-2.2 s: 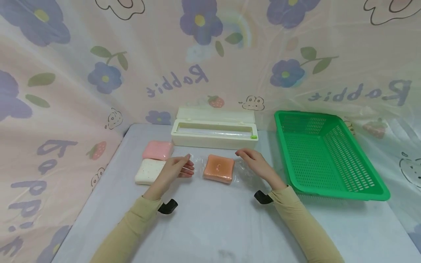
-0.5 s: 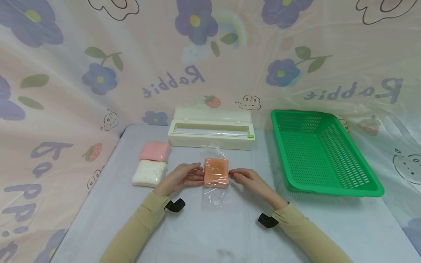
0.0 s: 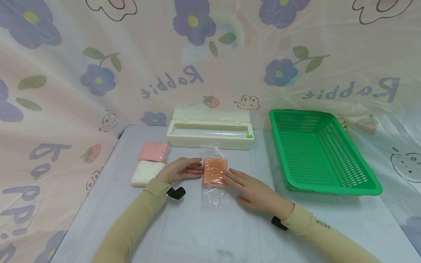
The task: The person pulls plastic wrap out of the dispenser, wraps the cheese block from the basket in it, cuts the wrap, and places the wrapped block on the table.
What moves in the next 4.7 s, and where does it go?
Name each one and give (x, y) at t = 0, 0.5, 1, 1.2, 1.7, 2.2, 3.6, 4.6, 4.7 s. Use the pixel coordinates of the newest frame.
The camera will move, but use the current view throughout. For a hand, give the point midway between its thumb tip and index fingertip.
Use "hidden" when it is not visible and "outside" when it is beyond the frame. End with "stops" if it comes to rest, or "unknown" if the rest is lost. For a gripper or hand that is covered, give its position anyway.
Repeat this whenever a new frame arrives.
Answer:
right hand: (233, 188) (216, 198) (208, 202) (206, 200) (208, 198) (212, 195) (217, 168) (213, 197) (213, 195)

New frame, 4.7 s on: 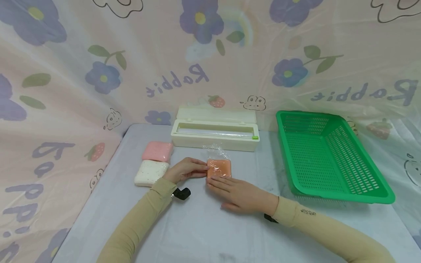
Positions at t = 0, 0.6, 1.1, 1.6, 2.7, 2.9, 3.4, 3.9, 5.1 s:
right hand: (217, 197) (218, 195) (220, 194) (219, 193) (239, 186) (241, 178) (239, 164) (248, 174) (238, 169)

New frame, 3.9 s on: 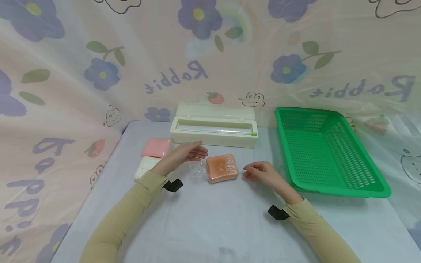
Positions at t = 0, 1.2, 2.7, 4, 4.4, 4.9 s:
left hand: (206, 148) (203, 163) (207, 161) stops
right hand: (247, 170) (237, 166) (223, 196) (221, 181) (221, 167) (220, 161)

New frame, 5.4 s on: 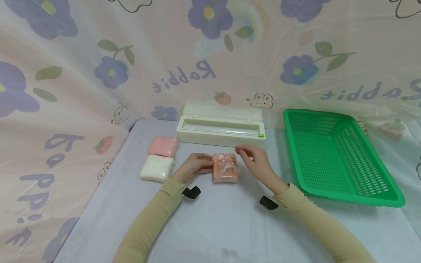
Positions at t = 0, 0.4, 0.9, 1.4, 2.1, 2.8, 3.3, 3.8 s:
orange and pink cheese block in plastic wrap: (225, 167) (225, 167) (225, 167) (225, 167) (225, 167) (226, 161) (218, 158) hidden
left hand: (215, 161) (214, 162) (214, 162) (215, 162) (215, 161) (213, 154) (207, 156) unknown
right hand: (238, 151) (231, 184) (226, 192) (224, 185) (225, 181) (231, 164) (229, 155) unknown

